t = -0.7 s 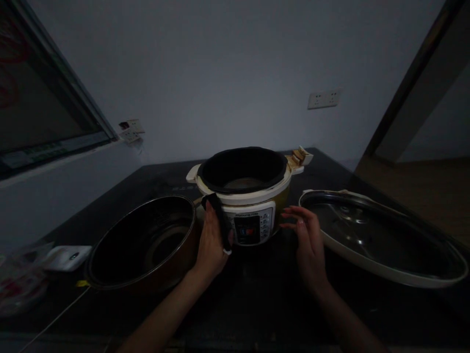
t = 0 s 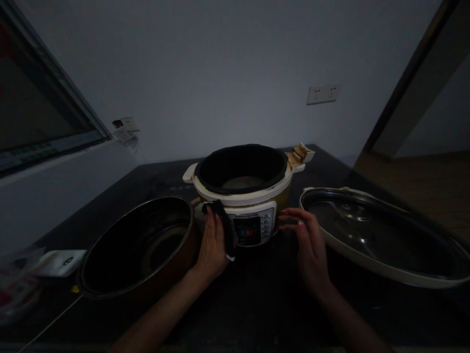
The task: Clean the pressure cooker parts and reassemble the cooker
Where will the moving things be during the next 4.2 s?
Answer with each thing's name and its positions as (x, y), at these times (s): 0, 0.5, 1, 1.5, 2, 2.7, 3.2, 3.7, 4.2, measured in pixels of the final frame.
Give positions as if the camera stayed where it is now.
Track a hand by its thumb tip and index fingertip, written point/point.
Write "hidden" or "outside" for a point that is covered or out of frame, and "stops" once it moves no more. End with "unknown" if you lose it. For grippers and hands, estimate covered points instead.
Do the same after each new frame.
black cleaning cloth with white tag: (223, 227) (226, 241) (235, 233) (256, 227) (264, 241) (260, 248) (245, 252) (220, 257) (201, 260)
left hand: (231, 235)/(219, 217) (223, 244)/(236, 233) (232, 242)/(246, 228) (249, 237)/(271, 218) (261, 252)/(277, 238) (253, 261)/(268, 252) (239, 261)/(257, 254) (216, 270)/(235, 256) (208, 247)/(216, 244)
right hand: (299, 221)/(288, 212) (298, 220)/(288, 211) (300, 218)/(290, 210) (304, 217)/(294, 209) (300, 214)/(288, 196) stops

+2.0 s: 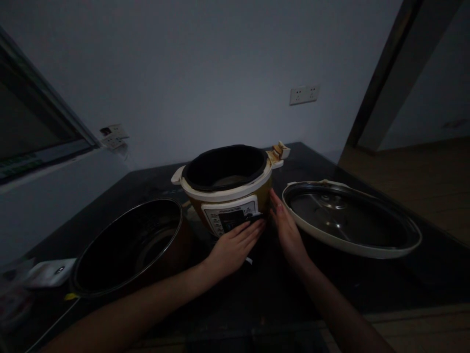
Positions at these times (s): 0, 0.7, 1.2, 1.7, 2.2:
black cleaning cloth with white tag: (250, 233) (248, 242) (234, 246) (211, 253) (192, 257)
left hand: (248, 244)/(262, 230) (242, 254)/(255, 244) (229, 255)/(246, 248) (207, 266)/(225, 250) (198, 244)/(206, 240)

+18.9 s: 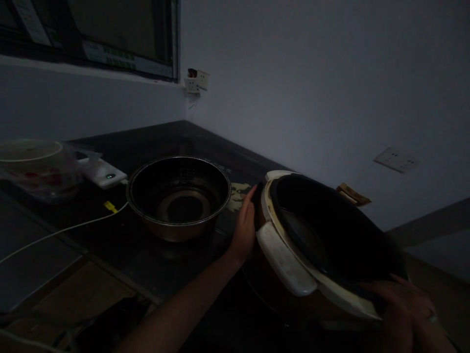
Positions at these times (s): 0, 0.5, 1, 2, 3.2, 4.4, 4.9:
black cleaning cloth with white tag: (257, 198) (247, 237) (250, 225) (309, 273) (346, 283) (321, 249) (321, 274)
left hand: (252, 201)/(257, 188) (246, 242)/(242, 223) (249, 230)/(246, 212) (294, 279)/(339, 283) (353, 262)/(353, 248) (313, 247)/(317, 234) (308, 246)/(316, 234)

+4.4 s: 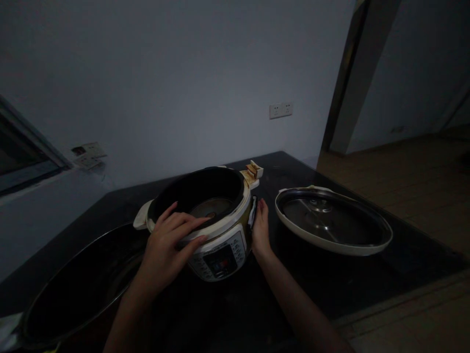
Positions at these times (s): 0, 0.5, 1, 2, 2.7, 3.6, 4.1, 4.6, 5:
black cleaning cloth with white tag: (253, 216) (246, 239) (252, 214) (250, 232) (244, 224) (246, 225) (254, 219) (250, 207) (251, 215)
left hand: (205, 235)/(209, 220) (204, 236)/(209, 221) (205, 235)/(209, 220) (204, 234)/(208, 219) (205, 234)/(209, 219) (205, 233)/(210, 220) (225, 223)/(221, 212) (238, 212)/(229, 211) (235, 216)/(223, 213)
right hand: (258, 206)/(259, 199) (243, 239)/(249, 217) (252, 219)/(255, 194) (251, 236)/(253, 213) (241, 230)/(250, 205) (246, 229)/(253, 211) (257, 219)/(252, 209) (249, 208)/(250, 198) (249, 214)/(251, 202)

